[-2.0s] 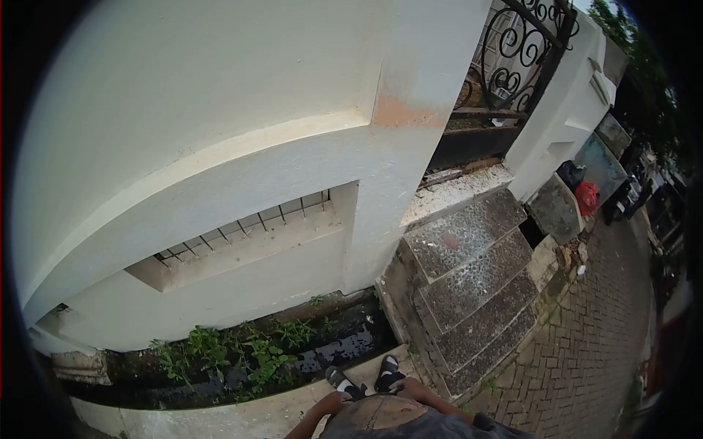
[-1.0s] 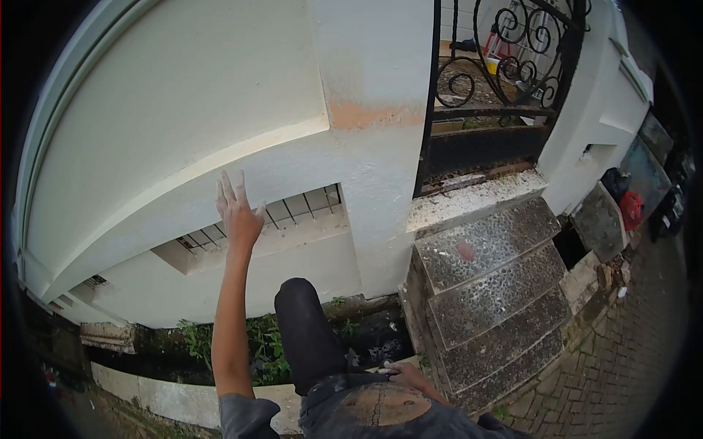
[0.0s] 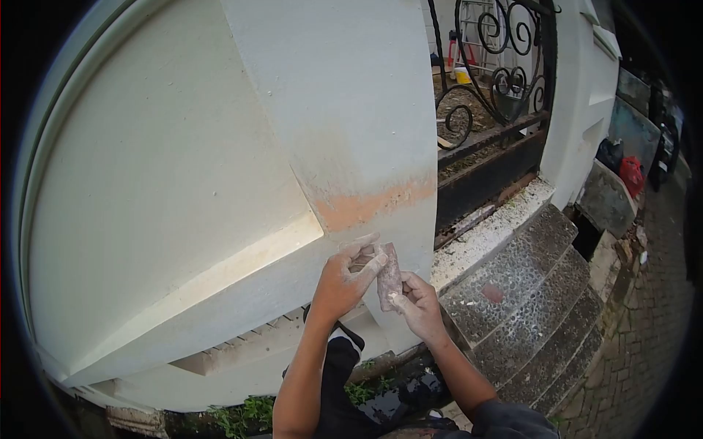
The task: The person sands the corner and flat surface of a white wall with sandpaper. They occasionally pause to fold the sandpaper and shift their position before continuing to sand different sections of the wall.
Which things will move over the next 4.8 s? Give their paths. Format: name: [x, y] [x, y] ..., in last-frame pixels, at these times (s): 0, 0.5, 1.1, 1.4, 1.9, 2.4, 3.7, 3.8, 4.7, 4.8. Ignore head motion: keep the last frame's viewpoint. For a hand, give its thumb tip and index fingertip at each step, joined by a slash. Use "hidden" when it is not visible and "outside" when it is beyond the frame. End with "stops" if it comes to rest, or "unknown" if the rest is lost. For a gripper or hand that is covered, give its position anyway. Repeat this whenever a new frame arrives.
folded piece of sandpaper: [389, 277] [362, 254] [354, 149] [355, 151] [348, 169] [360, 188] [350, 126] [368, 200] [345, 123] [355, 167]
left hand: [381, 257]/[372, 238] [340, 246]/[344, 243] [298, 182]/[280, 149] [308, 167]/[276, 119] [317, 163]/[275, 124] [326, 178]/[319, 148] [333, 189]/[322, 144] [333, 188]/[322, 144] [335, 191]/[316, 142] [333, 195]/[313, 145]
right hand: [391, 296]/[385, 279] [375, 270]/[363, 250] [360, 190]/[353, 158] [345, 186]/[346, 153] [342, 201]/[339, 169] [355, 218]/[352, 188] [350, 174]/[345, 144] [360, 222]/[357, 197] [348, 157]/[338, 128] [353, 206]/[345, 179]

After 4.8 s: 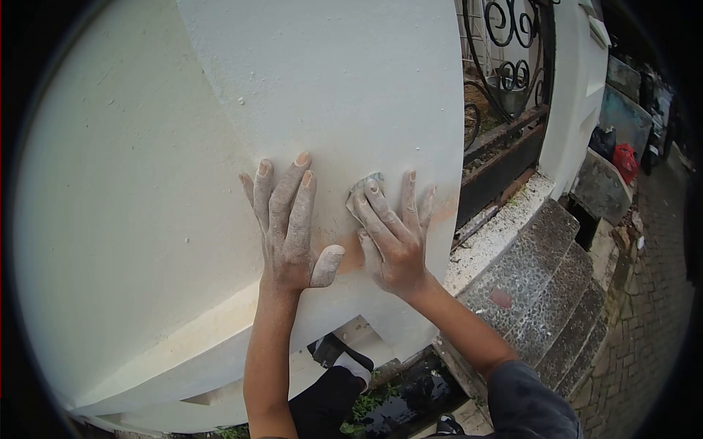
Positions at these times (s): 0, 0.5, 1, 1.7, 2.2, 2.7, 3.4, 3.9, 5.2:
folded piece of sandpaper: [365, 193] [365, 227] [309, 144] [327, 139] [374, 228] [372, 187] [379, 203] [361, 135] [367, 218]
left hand: [346, 244]/[313, 173] [288, 211]/[281, 161] [291, 212]/[283, 160] [284, 213]/[279, 168] [284, 214]/[287, 171] [287, 214]/[294, 172] [295, 208]/[301, 170] stops
right hand: [365, 243]/[355, 212] [363, 247]/[353, 219] [325, 211]/[308, 167] [334, 190]/[317, 151] [368, 252]/[356, 228] [373, 227]/[364, 197] [376, 233]/[368, 204] [365, 185]/[352, 148] [372, 239]/[358, 213]

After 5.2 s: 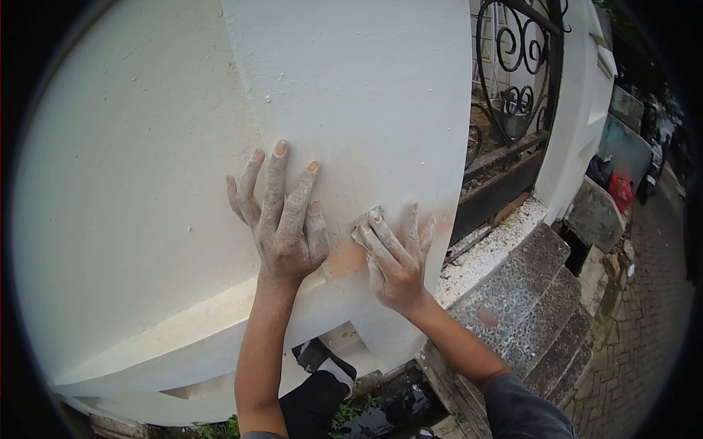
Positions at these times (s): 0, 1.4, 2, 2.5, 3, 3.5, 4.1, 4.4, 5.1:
folded piece of sandpaper: [368, 225] [373, 224] [369, 223] [381, 201] [383, 194] [383, 229] [384, 239] [387, 212] [383, 225]
left hand: [305, 205]/[316, 170] [318, 219]/[320, 175] [314, 241]/[314, 204] [314, 242]/[320, 204] [313, 243]/[321, 205] [311, 252]/[318, 217] [314, 256]/[321, 221] [313, 254]/[322, 218] [308, 254]/[324, 223]
right hand: [371, 246]/[361, 220] [372, 246]/[364, 220] [370, 256]/[358, 229] [374, 231]/[367, 198] [382, 227]/[370, 190] [381, 255]/[372, 228] [385, 258]/[377, 232] [382, 243]/[372, 214] [377, 253]/[370, 225]

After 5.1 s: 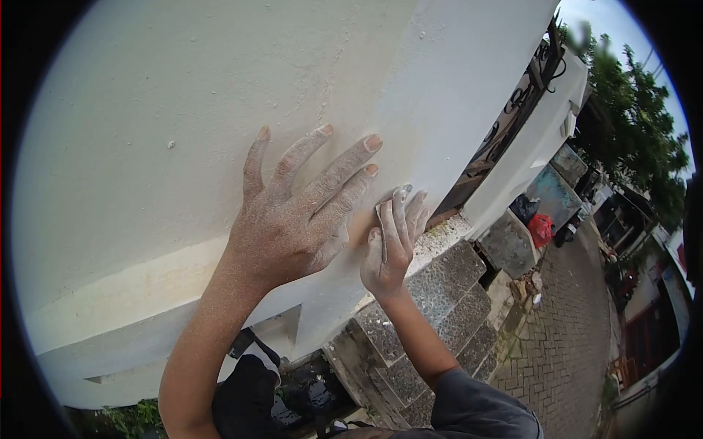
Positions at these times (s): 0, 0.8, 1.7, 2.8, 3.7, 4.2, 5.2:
folded piece of sandpaper: [392, 203] [378, 213] [413, 149] [403, 167] [411, 165] [422, 148] [421, 129]
left hand: [319, 216]/[364, 183] [312, 214]/[356, 171] [318, 221]/[363, 175] [324, 216]/[359, 173] [322, 215]/[357, 170] [321, 217]/[361, 172] [334, 204]/[366, 161]
right hand: [375, 230]/[379, 200] [376, 234]/[372, 205] [385, 192]/[393, 160] [384, 195]/[383, 168] [391, 195]/[398, 163] [406, 184]/[410, 149] [395, 171]/[399, 139]

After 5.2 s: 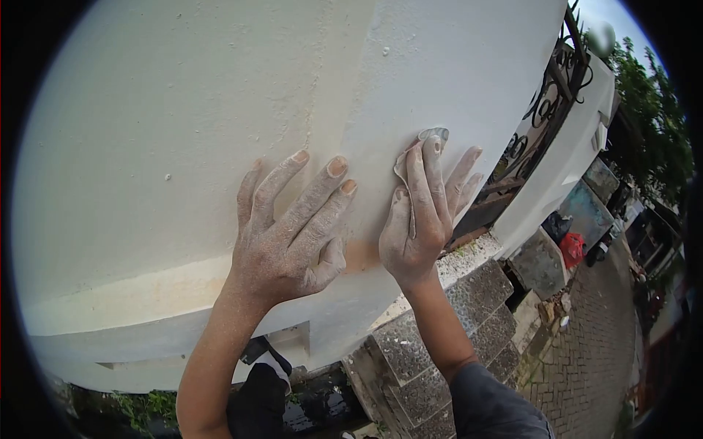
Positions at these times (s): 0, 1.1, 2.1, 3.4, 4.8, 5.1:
folded piece of sandpaper: [418, 154] [381, 155] [362, 208] [343, 235] [376, 168] [378, 148]
left hand: [324, 234]/[351, 193] [305, 230]/[329, 183] [299, 243]/[325, 184] [291, 259]/[314, 188] stops
right hand: [391, 199]/[392, 166] [358, 203]/[355, 166] [354, 240]/[346, 209] [331, 264]/[325, 235] [352, 218]/[349, 179] [350, 207]/[351, 170]

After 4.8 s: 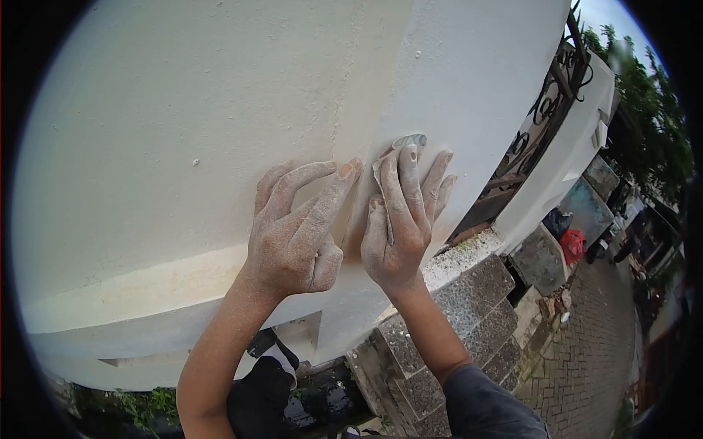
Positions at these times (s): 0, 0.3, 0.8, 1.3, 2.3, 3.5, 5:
folded piece of sandpaper: [398, 157] [401, 139] [381, 214] [378, 223] [397, 225] [409, 216] hidden
left hand: [318, 241]/[349, 175] [318, 237]/[349, 173] [317, 237]/[348, 175] [313, 244]/[348, 174] [319, 240]/[355, 183] [317, 241]/[356, 187] [319, 235]/[361, 194]
right hand: [374, 203]/[374, 167] [374, 193]/[376, 158] [369, 248]/[371, 211] [366, 254]/[366, 219] [380, 253]/[384, 226] [400, 242]/[409, 208] unknown

